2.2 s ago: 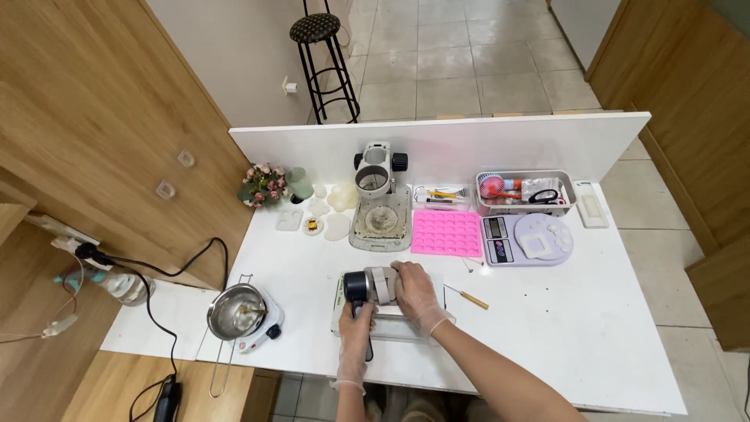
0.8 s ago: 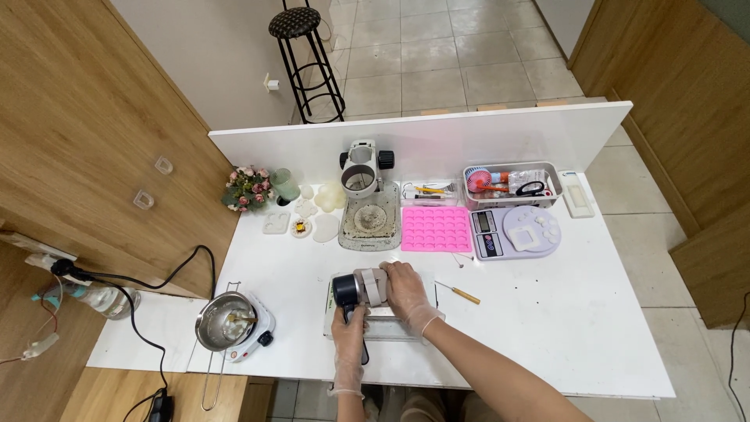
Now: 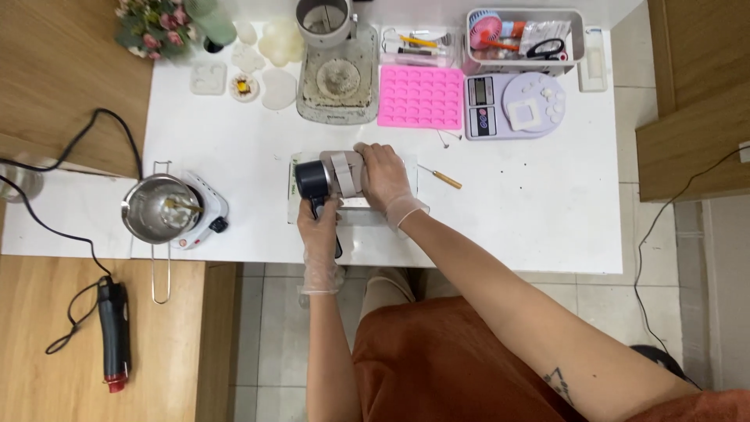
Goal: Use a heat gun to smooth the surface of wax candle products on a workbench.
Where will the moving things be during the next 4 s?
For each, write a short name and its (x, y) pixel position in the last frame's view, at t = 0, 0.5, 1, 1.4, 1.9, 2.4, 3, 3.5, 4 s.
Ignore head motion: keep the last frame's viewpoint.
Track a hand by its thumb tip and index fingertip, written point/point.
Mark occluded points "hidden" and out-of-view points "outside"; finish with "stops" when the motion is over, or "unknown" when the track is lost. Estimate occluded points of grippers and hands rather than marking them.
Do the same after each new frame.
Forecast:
dark handheld mini fan: (314, 191) (312, 190) (311, 188) (312, 189) (312, 189) (314, 188) (313, 190) (309, 191) (306, 205)
right hand: (369, 165)/(358, 147) (366, 162)/(355, 147) (364, 158)/(356, 146) (364, 154)/(356, 133) (358, 150)/(357, 138) stops

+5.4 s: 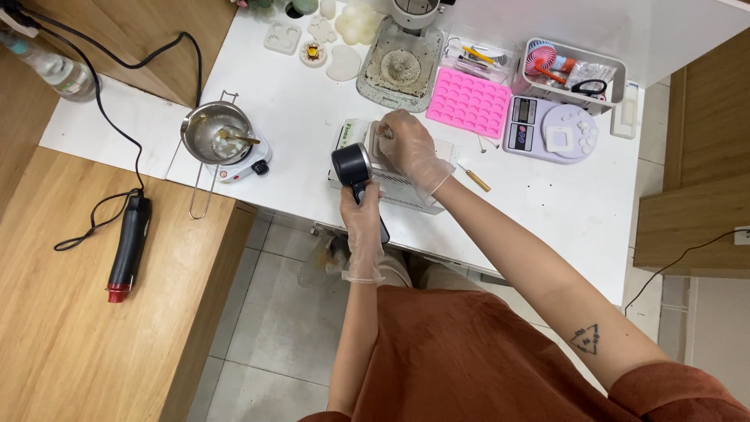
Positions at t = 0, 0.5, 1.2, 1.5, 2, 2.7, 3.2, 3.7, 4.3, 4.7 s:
grey square mold with strap: (388, 144) (387, 142) (388, 143) (391, 144) (397, 142) stops
right hand: (385, 140)/(384, 133) (390, 141)/(392, 122) (384, 140)/(388, 131) (385, 145)/(390, 133) (399, 174)/(385, 113) (400, 162)/(394, 96) (415, 160)/(391, 108) (412, 166)/(387, 109) (408, 174)/(421, 104) (401, 174)/(428, 111)

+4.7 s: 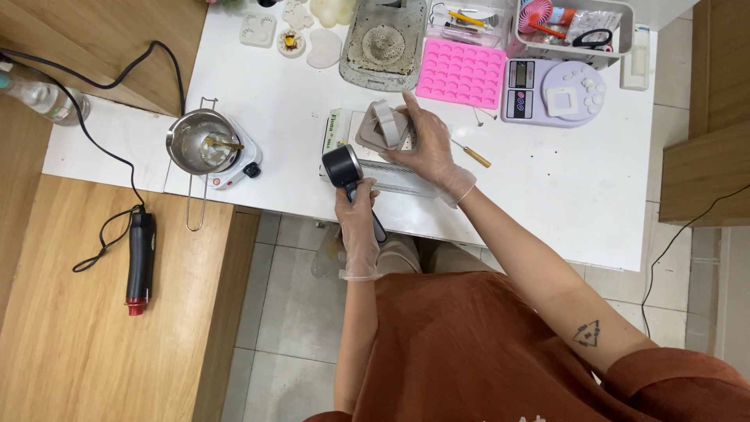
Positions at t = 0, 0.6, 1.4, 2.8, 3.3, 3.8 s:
right hand: (387, 160)/(407, 89) (384, 155)/(407, 135) (383, 150)/(405, 139) (379, 144)/(403, 134) stops

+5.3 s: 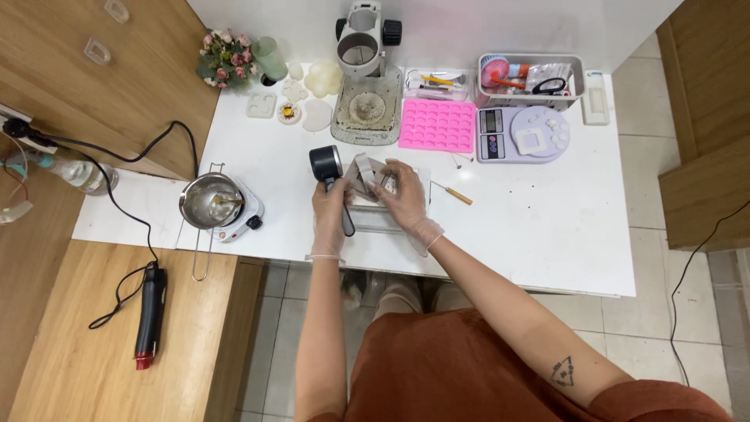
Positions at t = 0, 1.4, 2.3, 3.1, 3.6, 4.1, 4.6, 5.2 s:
left hand: (342, 179)/(341, 180) (348, 185)/(351, 184) (348, 188)/(350, 185) (350, 188)/(353, 186) (347, 189)/(351, 186) (348, 189)/(351, 188) stops
right hand: (371, 187)/(386, 168) (393, 155)/(390, 162) (380, 163)/(386, 164) (377, 164)/(387, 165) (376, 165)/(386, 168) (377, 165)/(385, 167) (378, 166)/(384, 167) (384, 167)/(386, 165)

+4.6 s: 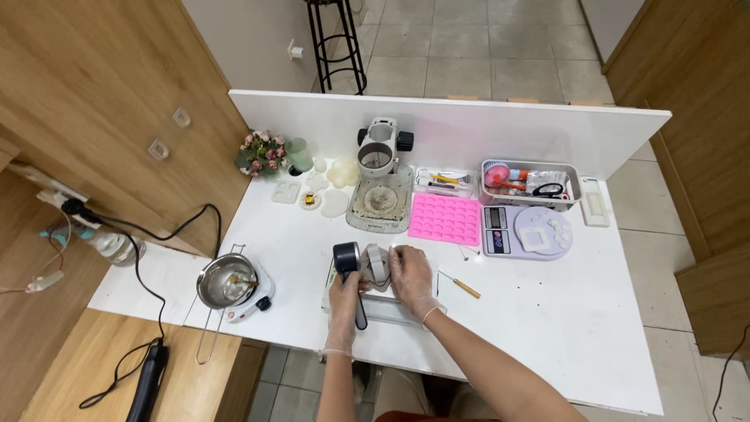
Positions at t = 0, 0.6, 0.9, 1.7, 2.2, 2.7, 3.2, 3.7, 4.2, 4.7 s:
dark handheld mini fan: (347, 267) (346, 266) (346, 265) (347, 265) (347, 264) (346, 266) (348, 269) (343, 312) (429, 328) (447, 319)
left hand: (358, 273)/(361, 274) (357, 272)/(362, 275) (356, 271)/(362, 274) (357, 271)/(361, 271) (356, 269)/(360, 271) (357, 272)/(362, 274) (358, 273)/(363, 274) (356, 317)/(358, 313) (439, 346)/(418, 330) (396, 285)/(365, 233)
right hand: (391, 251)/(397, 252) (397, 253)/(399, 251) (396, 253)/(399, 251) (394, 257)/(395, 255) (395, 255)/(395, 251) (396, 256)/(395, 254) (399, 256)/(398, 255) (422, 275)/(414, 274) (446, 326)/(421, 329) (438, 330)/(440, 320)

